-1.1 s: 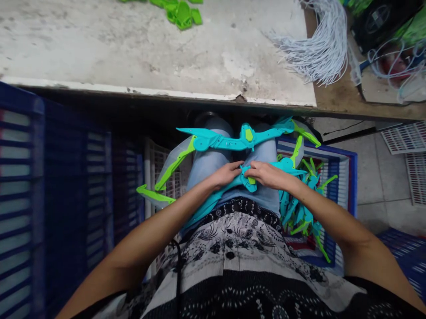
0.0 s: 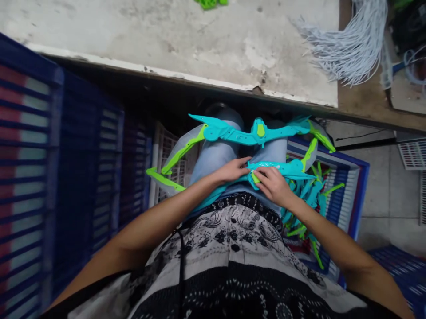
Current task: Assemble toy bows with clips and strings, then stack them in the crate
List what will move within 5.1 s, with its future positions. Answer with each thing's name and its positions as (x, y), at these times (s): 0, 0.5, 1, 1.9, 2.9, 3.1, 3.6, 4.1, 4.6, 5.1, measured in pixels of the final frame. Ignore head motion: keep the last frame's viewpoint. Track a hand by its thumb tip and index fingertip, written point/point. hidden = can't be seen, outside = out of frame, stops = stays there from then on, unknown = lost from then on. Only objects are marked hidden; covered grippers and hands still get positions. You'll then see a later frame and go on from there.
teal and green toy bow: (253, 175) (253, 174) (253, 176) (246, 179) (247, 178) (247, 179) (244, 176) stops
green plastic clip: hidden hidden hidden hidden (259, 172) (250, 180) (247, 180) (246, 177) (245, 175) (245, 178)
left hand: (251, 170)/(251, 157) (254, 170)/(252, 158) (257, 175)/(254, 165) (252, 178)/(243, 177) (253, 167)/(248, 172) (256, 165)/(245, 174) (253, 173)/(245, 175) (250, 180)/(246, 176) (250, 179)/(246, 176) (251, 179)/(243, 174)
right hand: (256, 183)/(250, 172) (255, 182)/(253, 176) (252, 184)/(251, 162) (259, 97)/(251, 99) (258, 169)/(257, 169) (250, 176)/(245, 177) (246, 172)/(249, 173) (244, 181)/(245, 172) stops

